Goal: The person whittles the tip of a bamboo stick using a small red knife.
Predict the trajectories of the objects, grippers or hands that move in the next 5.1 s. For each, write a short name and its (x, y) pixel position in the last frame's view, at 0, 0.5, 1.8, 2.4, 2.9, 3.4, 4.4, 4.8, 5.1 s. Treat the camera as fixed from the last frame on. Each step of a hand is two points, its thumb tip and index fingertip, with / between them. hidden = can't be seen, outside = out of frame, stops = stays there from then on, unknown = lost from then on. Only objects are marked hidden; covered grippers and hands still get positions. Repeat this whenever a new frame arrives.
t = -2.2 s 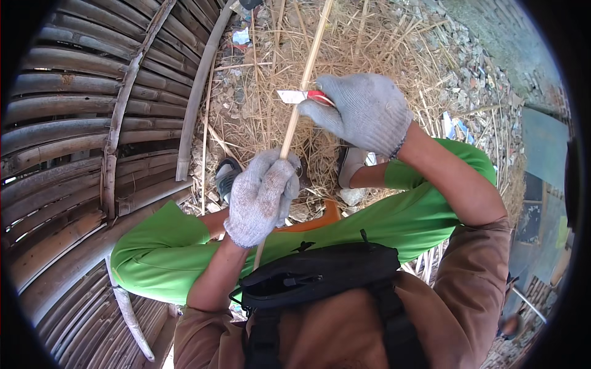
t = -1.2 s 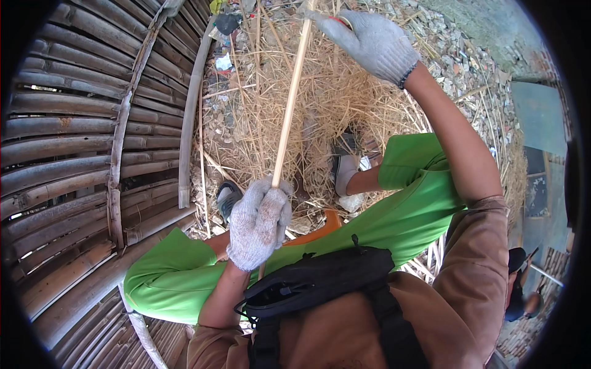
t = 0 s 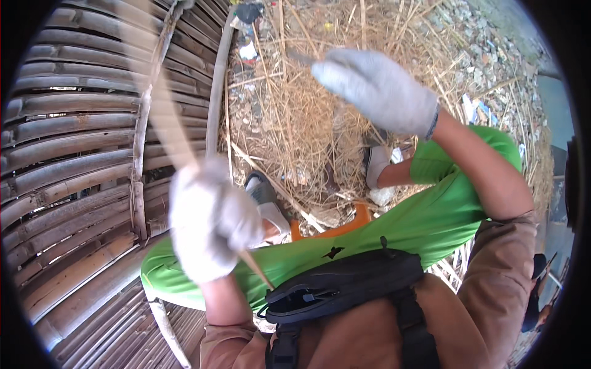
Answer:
thin bamboo stick: (166, 120) (292, 114) (301, 109) (302, 113) (299, 112) (320, 117) (307, 115) (319, 124) (336, 121)
small red knife: (316, 62) (309, 118) (326, 65) (318, 97) (316, 104) outside (326, 93) (357, 13) outside
left hand: (204, 190)/(241, 185) (288, 161)/(299, 157) (295, 177)/(309, 176) (298, 176)/(303, 169) (298, 174)/(302, 168) (312, 184)/(316, 180) (305, 172)/(306, 169) (314, 181)/(315, 176) (323, 185)/(326, 175)
right hand: (317, 72)/(342, 86) (309, 135)/(330, 119) (323, 80)/(345, 73) (316, 111)/(339, 100) (318, 121)/(337, 102) outside (323, 110)/(347, 96) (348, 25)/(377, 30) outside

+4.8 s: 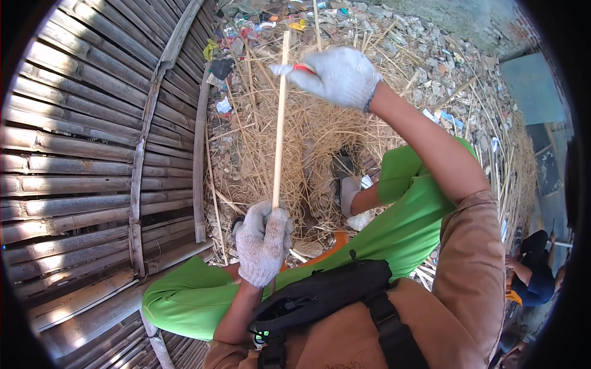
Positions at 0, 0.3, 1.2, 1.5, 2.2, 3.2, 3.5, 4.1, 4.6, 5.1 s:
thin bamboo stick: (278, 166) (290, 162) (327, 177) (295, 193) (285, 203) (282, 194) (281, 190) (286, 192) (279, 200) (279, 196)
small red knife: (297, 68) (330, 21) (410, 118) (370, 132) (306, 179) (358, 102) (382, 116) (395, 115) (300, 166) (295, 167)
left hand: (279, 211)/(281, 208) (286, 214)/(290, 206) (323, 201)/(318, 202) (294, 215)/(293, 219) (286, 215)/(290, 218) (282, 227)/(284, 224) (282, 212)/(282, 210) (284, 213)/(290, 212) (280, 211)/(286, 213) (282, 203)/(286, 211)
right hand: (289, 81)/(317, 78) (317, 29)/(335, 35) (408, 116)/(412, 113) (366, 140)/(367, 140) (302, 188)/(318, 179) (346, 113)/(347, 111) (379, 120)/(382, 122) (390, 118)/(390, 117) (300, 176)/(312, 167) (292, 177)/(304, 169)

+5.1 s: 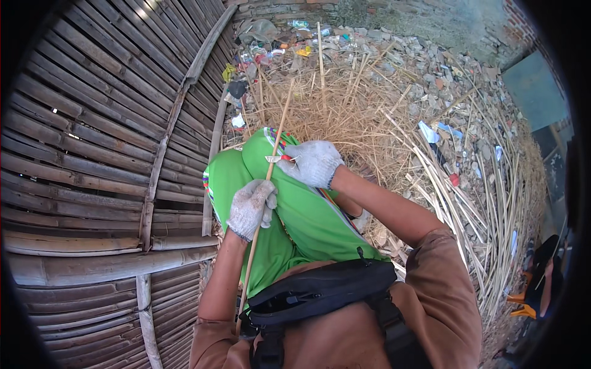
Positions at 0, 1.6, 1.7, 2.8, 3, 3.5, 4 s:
thin bamboo stick: (268, 178) (255, 241) (255, 240) (257, 232) (258, 234) (263, 223) (242, 220)
small red knife: (284, 158) (284, 150) (283, 149) (276, 129) (280, 126) (295, 113) (339, 104)
left hand: (269, 183)/(274, 192) (254, 274)/(258, 275) (255, 272)/(259, 273) (253, 255)/(263, 262) (256, 258)/(265, 265) (258, 247)/(268, 256) (240, 249)/(251, 256)
right hand: (279, 163)/(293, 161) (278, 156)/(289, 154) (277, 156)/(288, 154) (270, 135)/(284, 131) (273, 134)/(286, 128) (291, 121)/(302, 114) (326, 102)/(341, 104)

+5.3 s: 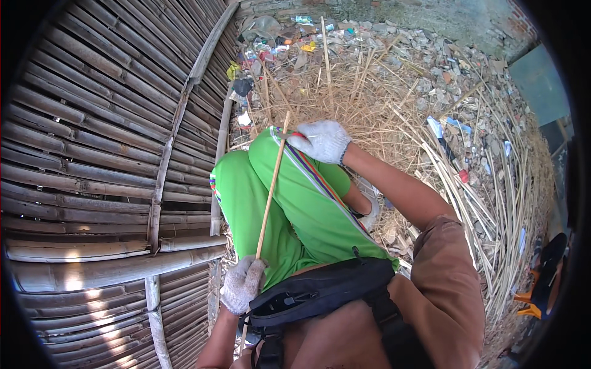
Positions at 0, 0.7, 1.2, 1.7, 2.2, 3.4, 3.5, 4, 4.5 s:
small red knife: (295, 135) (325, 102) (295, 137) (314, 106) (291, 139) (285, 125) (283, 136) stops
left hand: (259, 262)/(264, 266) (260, 273)/(269, 278) (262, 273)/(265, 276) (256, 265)/(264, 261) (258, 258)/(264, 256) (255, 264)/(266, 267) (257, 261)/(267, 264) stops
right hand: (291, 140)/(309, 139) (317, 104)/(327, 109) (288, 141)/(308, 140) (306, 108)/(317, 113) (287, 145)/(303, 142) (280, 136)/(296, 133) (279, 142)/(295, 140) (277, 149)/(298, 146) (275, 148)/(297, 145)

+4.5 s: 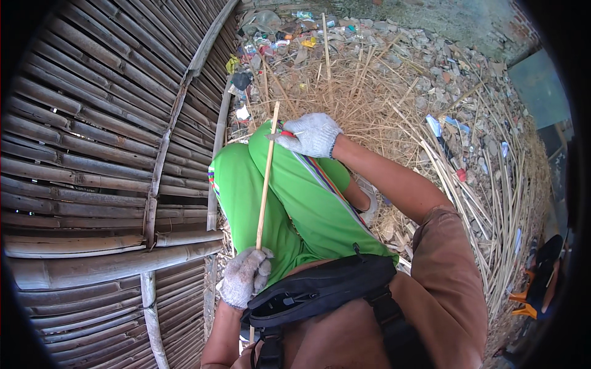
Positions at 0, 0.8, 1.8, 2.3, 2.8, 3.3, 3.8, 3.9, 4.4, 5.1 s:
thin bamboo stick: (261, 219) (257, 231) (260, 228) (261, 220) (262, 219) (265, 184) (270, 167) (269, 170) (263, 199) (259, 232)
small red knife: (284, 134) (286, 123) (287, 122) (281, 132) (287, 121) (284, 139) (284, 146) (284, 146) (285, 143) (285, 140)
left hand: (261, 253)/(270, 257) (255, 266)/(264, 271) (257, 261)/(267, 265) (261, 252)/(270, 257) (259, 252)/(270, 250) (266, 194)/(273, 196) (273, 172)/(274, 184) (272, 177)/(272, 188) (263, 218)/(262, 222) (257, 269)/(264, 274)
right hand: (276, 141)/(298, 139) (277, 132)/(296, 131) (277, 132)/(295, 131) (275, 139)/(295, 137) (280, 129)/(295, 128) (276, 148)/(297, 145) (277, 155)/(297, 151) (277, 153)/(298, 152) (275, 151)/(295, 152) (277, 148)/(290, 145)

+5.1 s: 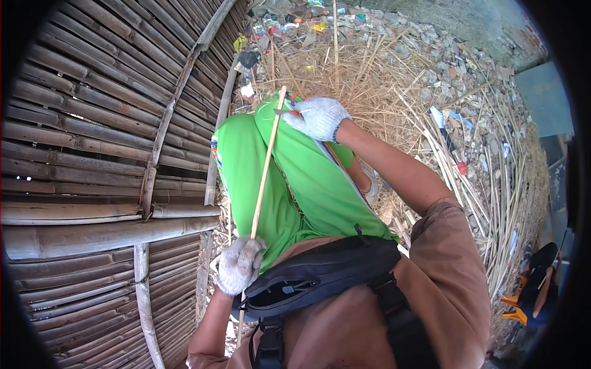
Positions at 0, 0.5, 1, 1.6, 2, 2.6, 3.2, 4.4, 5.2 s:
thin bamboo stick: (259, 203) (266, 154) (267, 155) (260, 181) (257, 203) (250, 229) (257, 165) (255, 213) (253, 208)
left hand: (254, 241)/(261, 247) (267, 148)/(277, 157) (269, 150)/(278, 158) (257, 194)/(268, 203) (252, 229)/(263, 237) (243, 267)/(253, 269) (258, 168)/(268, 175) (252, 240)/(258, 239) (249, 237)/(253, 235)

